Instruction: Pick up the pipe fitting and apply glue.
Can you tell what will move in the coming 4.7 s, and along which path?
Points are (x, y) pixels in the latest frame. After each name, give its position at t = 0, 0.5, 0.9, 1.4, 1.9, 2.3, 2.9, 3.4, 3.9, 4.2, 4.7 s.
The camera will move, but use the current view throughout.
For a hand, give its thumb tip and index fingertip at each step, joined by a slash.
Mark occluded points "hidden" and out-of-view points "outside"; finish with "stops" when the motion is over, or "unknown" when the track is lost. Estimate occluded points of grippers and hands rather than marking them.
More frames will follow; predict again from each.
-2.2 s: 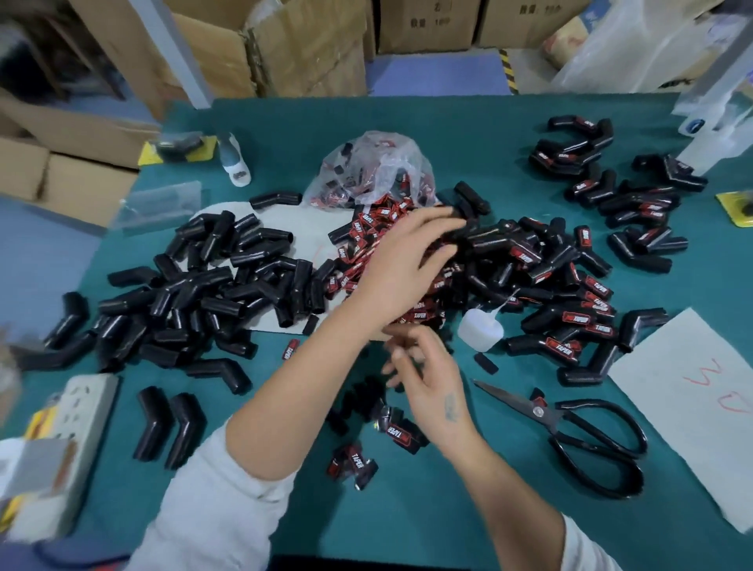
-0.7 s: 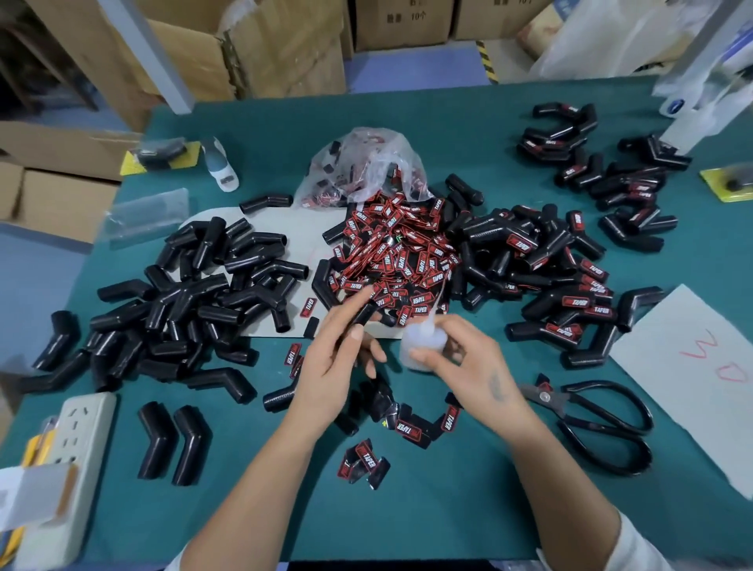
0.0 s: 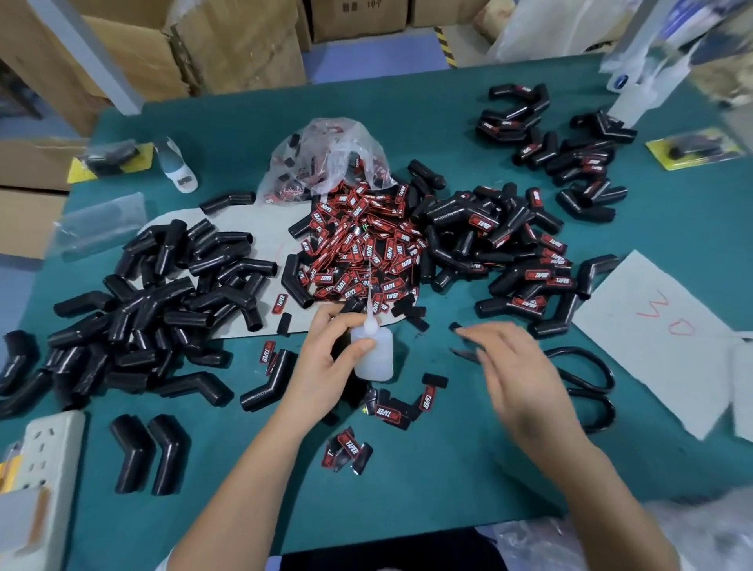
white squeeze glue bottle: (373, 352) (387, 369) (393, 375) (393, 376) (393, 377) (393, 377) (393, 374) (387, 357) (407, 309) (446, 283) (443, 293)
black-handled scissors: (567, 383) (528, 374) (469, 349) (447, 351) (454, 350) (459, 348) (500, 372) (505, 375) (566, 391) stops
black elbow pipe fitting: (346, 339) (360, 335) (367, 336) (368, 336) (369, 336) (370, 336) (368, 336) (353, 332) (338, 307) (320, 314) (329, 305)
left hand: (370, 340)/(374, 325) (386, 353)/(387, 341) (391, 358)/(393, 343) (393, 359)/(395, 346) (394, 359)/(396, 346) (395, 360)/(397, 347) (393, 360)/(396, 344) (385, 346)/(386, 328) (333, 315)/(344, 283) (332, 315)/(333, 293) (324, 310)/(330, 285)
right hand: (484, 359)/(466, 331) (584, 414)/(548, 360) (461, 368)/(451, 332) (435, 355)/(441, 336) (441, 354)/(448, 334) (447, 356)/(455, 333) (490, 384)/(503, 361) (499, 386)/(495, 346) (411, 303)/(406, 284) (445, 287)/(444, 263) (433, 311)/(441, 273)

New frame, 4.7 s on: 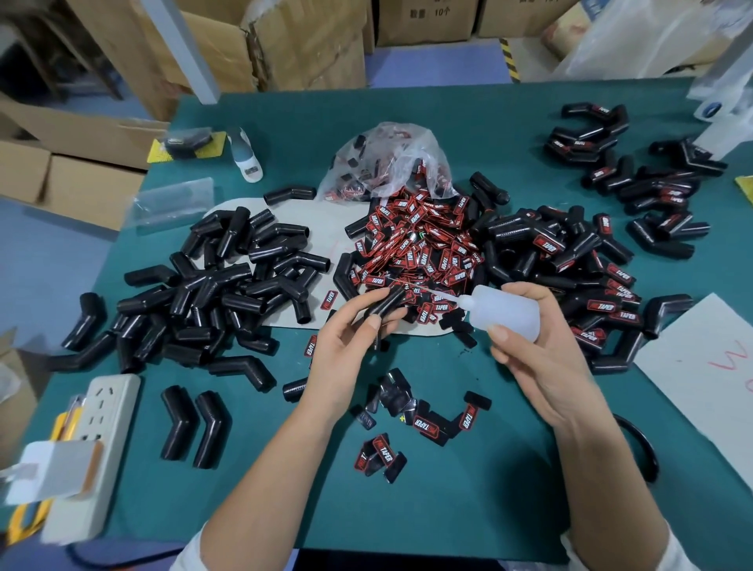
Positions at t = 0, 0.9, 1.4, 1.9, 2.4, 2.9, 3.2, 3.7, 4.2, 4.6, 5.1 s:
white squeeze glue bottle: (504, 313) (504, 312) (519, 311) (528, 311) (514, 318) (513, 333) (510, 336) (510, 340) stops
right hand: (490, 329)/(503, 291) (489, 329)/(493, 292) (504, 316)/(506, 300) (513, 313)/(519, 298) (491, 325)/(507, 305) (491, 338)/(507, 314) (491, 343)/(505, 322) stops

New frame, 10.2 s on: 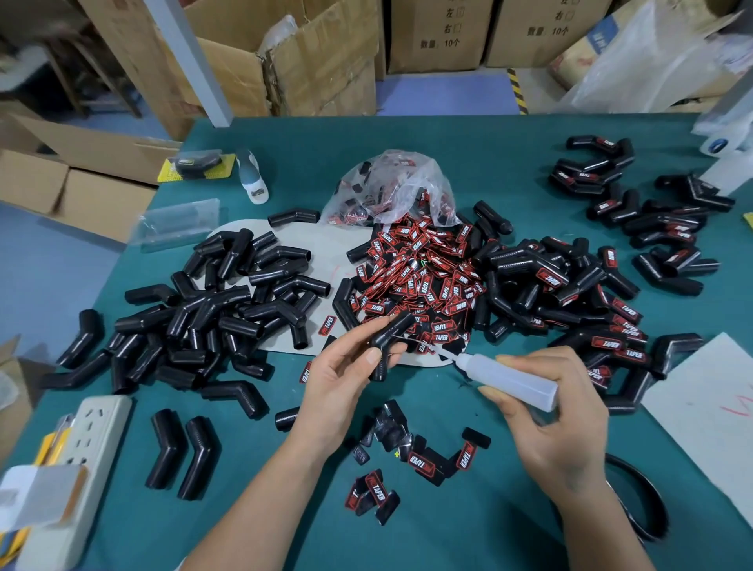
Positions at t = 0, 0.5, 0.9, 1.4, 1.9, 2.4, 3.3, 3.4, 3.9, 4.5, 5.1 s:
white squeeze glue bottle: (511, 381) (510, 382) (514, 380) (506, 384) (509, 382) (516, 378) (521, 376) stops
right hand: (492, 384)/(509, 362) (492, 384)/(509, 362) (495, 383)/(511, 361) (488, 387)/(505, 363) (489, 384)/(506, 362) (496, 380)/(514, 361) (502, 378)/(518, 357) (503, 377)/(516, 359) stops

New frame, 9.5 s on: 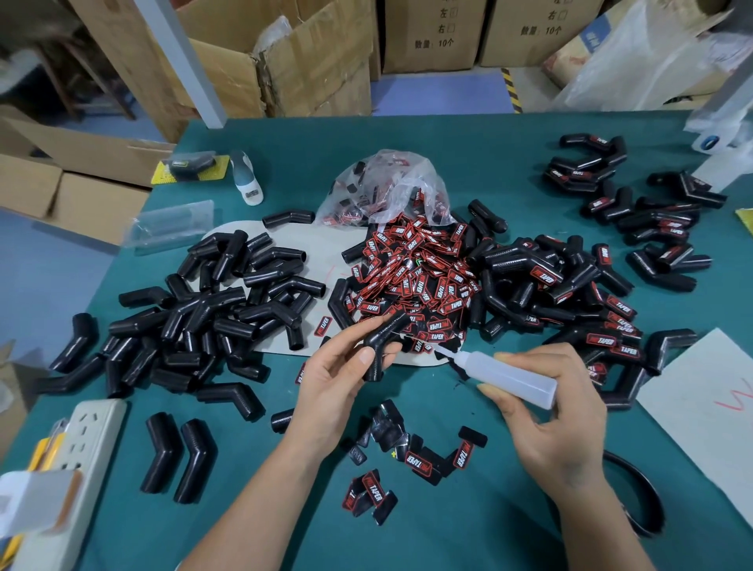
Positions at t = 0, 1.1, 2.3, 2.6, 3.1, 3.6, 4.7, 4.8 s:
white squeeze glue bottle: (511, 379) (524, 374) (525, 370) (525, 370) (549, 363) (498, 347) stops
right hand: (491, 380)/(506, 361) (505, 370)/(520, 356) (503, 370)/(521, 351) (503, 371)/(521, 351) (524, 364)/(550, 346) (494, 352)/(500, 335) (447, 379)/(427, 345) (434, 370)/(430, 350)

